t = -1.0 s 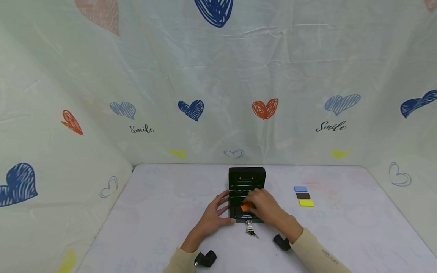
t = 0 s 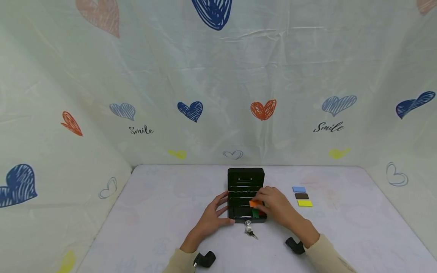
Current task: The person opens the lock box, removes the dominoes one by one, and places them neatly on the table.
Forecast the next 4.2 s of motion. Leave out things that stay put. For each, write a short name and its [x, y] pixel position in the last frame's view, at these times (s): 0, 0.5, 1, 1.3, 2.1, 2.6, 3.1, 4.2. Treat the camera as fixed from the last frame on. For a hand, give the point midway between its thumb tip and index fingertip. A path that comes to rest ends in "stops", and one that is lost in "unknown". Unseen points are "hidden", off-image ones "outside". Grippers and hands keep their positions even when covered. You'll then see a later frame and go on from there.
orange domino: [255, 203] [274, 204] [287, 206] [293, 206] [308, 208] [306, 209] [308, 211] hidden
right hand: [252, 207] [271, 208] [285, 211] [292, 211] [306, 212] [304, 213] [304, 215] [289, 212]

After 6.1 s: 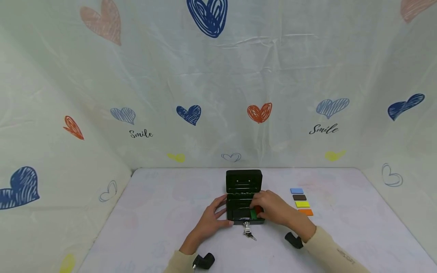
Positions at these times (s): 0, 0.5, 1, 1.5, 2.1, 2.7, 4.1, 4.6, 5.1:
green domino: [253, 214] [253, 214] [248, 213] [245, 212] [244, 211] [245, 211] [251, 207] [265, 208] [282, 211]
right hand: [252, 216] [252, 216] [248, 215] [244, 215] [239, 213] [242, 213] [249, 211] [262, 212] [281, 216]

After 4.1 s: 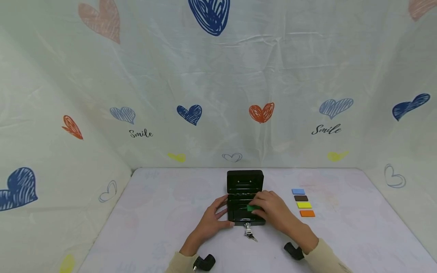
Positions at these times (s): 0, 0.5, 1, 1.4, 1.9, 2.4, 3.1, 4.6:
green domino: [253, 208] [266, 209] [284, 212] [296, 218] [305, 222] [310, 223] stops
right hand: [250, 213] [263, 213] [283, 218] [295, 224] [302, 227] [307, 229] stops

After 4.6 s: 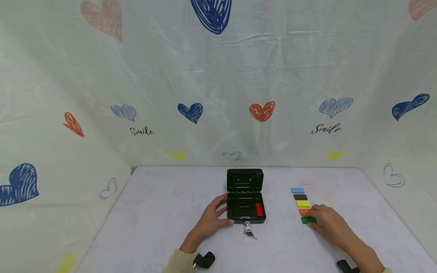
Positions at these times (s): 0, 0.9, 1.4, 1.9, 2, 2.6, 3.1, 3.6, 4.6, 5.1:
red domino: [259, 210] [259, 210] [259, 210] [259, 210] [259, 210] [259, 210] [257, 207] [251, 207] [249, 211] [245, 213]
right hand: [306, 226] [291, 221] [268, 220] [256, 217] [255, 217] [254, 218] [253, 222] [247, 220] [248, 213] [243, 215]

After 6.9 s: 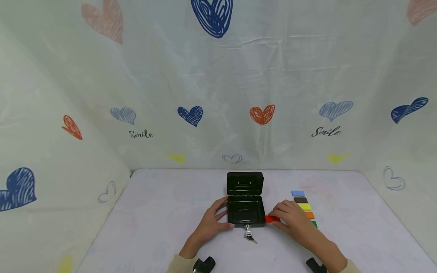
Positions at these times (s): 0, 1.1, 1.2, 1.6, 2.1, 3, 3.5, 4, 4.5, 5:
red domino: [272, 219] [312, 233] stops
right hand: [270, 225] [310, 240] [311, 241] [312, 242] [310, 241] [310, 240] [309, 239] [308, 238] stops

